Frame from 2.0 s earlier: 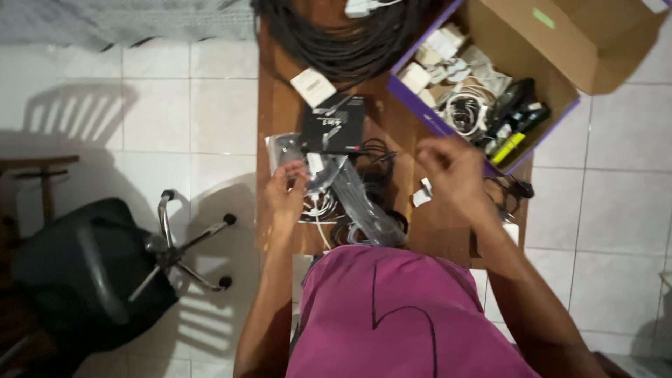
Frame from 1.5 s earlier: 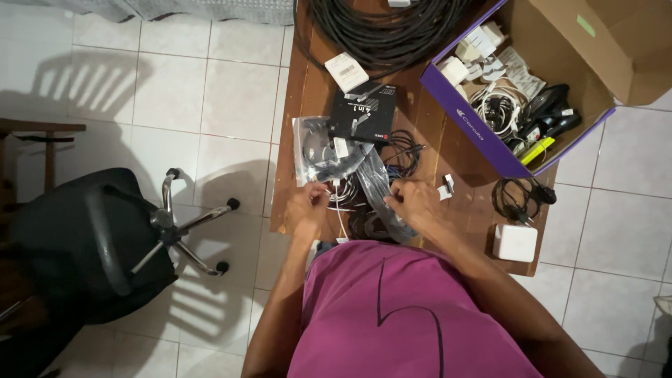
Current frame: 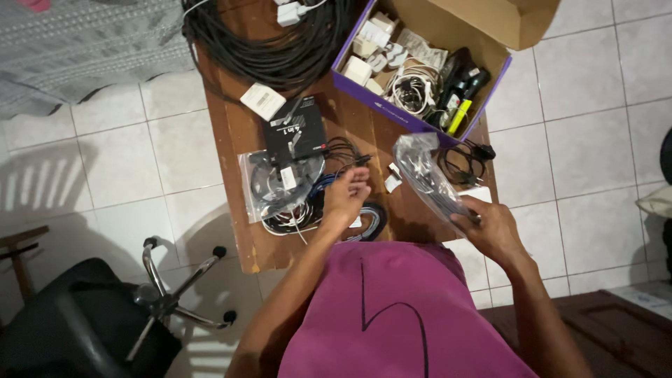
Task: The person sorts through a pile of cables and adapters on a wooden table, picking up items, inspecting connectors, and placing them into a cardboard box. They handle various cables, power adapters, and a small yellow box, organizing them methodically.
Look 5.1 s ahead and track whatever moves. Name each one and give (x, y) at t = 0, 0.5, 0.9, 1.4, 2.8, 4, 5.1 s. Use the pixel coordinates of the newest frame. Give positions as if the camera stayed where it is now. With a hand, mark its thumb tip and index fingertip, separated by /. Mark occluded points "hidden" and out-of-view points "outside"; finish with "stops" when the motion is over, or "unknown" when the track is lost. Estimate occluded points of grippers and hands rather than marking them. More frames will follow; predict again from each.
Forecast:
cable in long clear plastic bag: (433, 184) (423, 185) (402, 173) (409, 171) stops
light grey coiled cable: (363, 223) (363, 223) (363, 223) (363, 223) (362, 197) (427, 53) (422, 58)
black coiled cable: (365, 220) (365, 220) (365, 220) (349, 220) (342, 190) (362, 96) (384, 98)
left hand: (369, 188)/(367, 170) (385, 182)/(393, 168) (357, 192)/(364, 182) (310, 213)/(308, 203) (310, 194)/(313, 188) (323, 119)/(333, 108) (365, 114)/(369, 102)
right hand: (450, 217)/(452, 199) (432, 208)/(437, 200) (415, 186)/(415, 173) (344, 196)/(348, 180) (384, 192)/(384, 175) (452, 48)/(454, 38) (392, 141)/(402, 83)

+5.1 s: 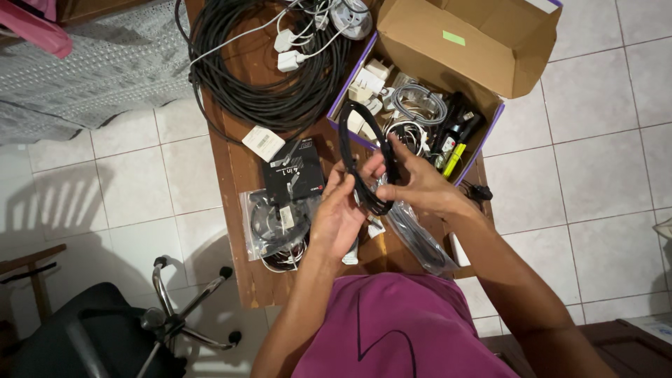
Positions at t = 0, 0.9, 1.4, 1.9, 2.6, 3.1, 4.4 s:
black coiled cable: (369, 158) (416, 88) (411, 97) (416, 107) stops
dark grey coiled cable: (337, 234) (337, 234) (337, 234) (337, 234) (337, 234) (326, 238) (303, 239)
left hand: (350, 175)/(354, 162) (393, 185)/(390, 167) (373, 193)/(373, 180) (358, 202)/(357, 191) (303, 241)/(298, 230) (325, 246)/(319, 228) (277, 237)/(300, 232)
right hand: (378, 197)/(390, 134) (430, 127)/(436, 64) (426, 133)/(428, 95) (418, 128)/(420, 121) (347, 233)/(347, 221) (338, 229)/(339, 215) (385, 230)/(367, 235)

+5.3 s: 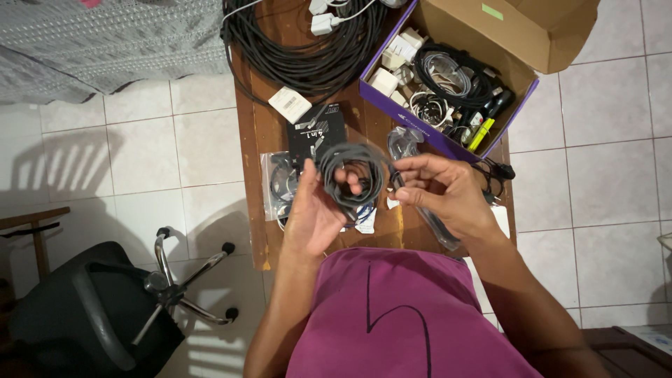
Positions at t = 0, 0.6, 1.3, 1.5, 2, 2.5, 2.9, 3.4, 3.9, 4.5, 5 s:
dark grey coiled cable: (352, 175) (363, 192) (363, 193) (360, 195) (349, 195) (354, 201) (351, 189) (350, 192) (348, 196) (352, 208) (355, 219)
small black connector adapter: (397, 182) (403, 183) (399, 191) (400, 188) (404, 176) (413, 187) (412, 203) (410, 214) (414, 214) (411, 208) (404, 210)
left hand: (307, 162)/(337, 177) (383, 196)/(379, 187) (363, 187)/(368, 178) (364, 189)/(368, 179) (368, 192)/(367, 179) (377, 204)/(372, 188) (374, 210)/(378, 196) (376, 220)/(382, 213) (374, 226)/(382, 223) (376, 217)/(376, 211) (383, 217)/(381, 207)
right hand: (400, 193)/(397, 168) (407, 188)/(414, 172) (407, 194)/(405, 184) (390, 192)/(392, 177) (415, 169)/(412, 160) (420, 188)/(425, 181) (420, 207)/(428, 199) (421, 219)/(430, 209) (419, 218)/(428, 205) (414, 213)/(423, 203) (416, 209)/(413, 202)

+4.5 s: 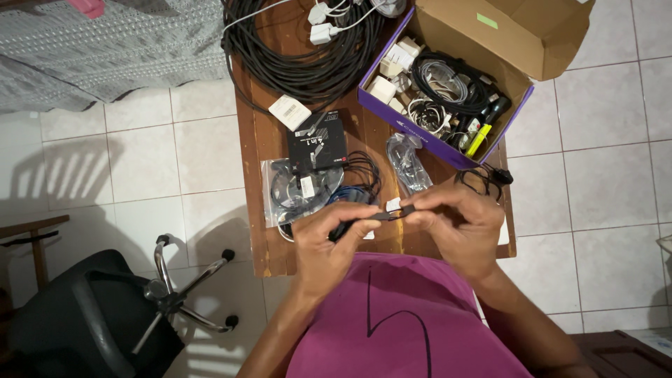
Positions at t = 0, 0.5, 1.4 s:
right hand: (411, 215)/(419, 205) (412, 211)/(409, 204) (404, 211)/(405, 205)

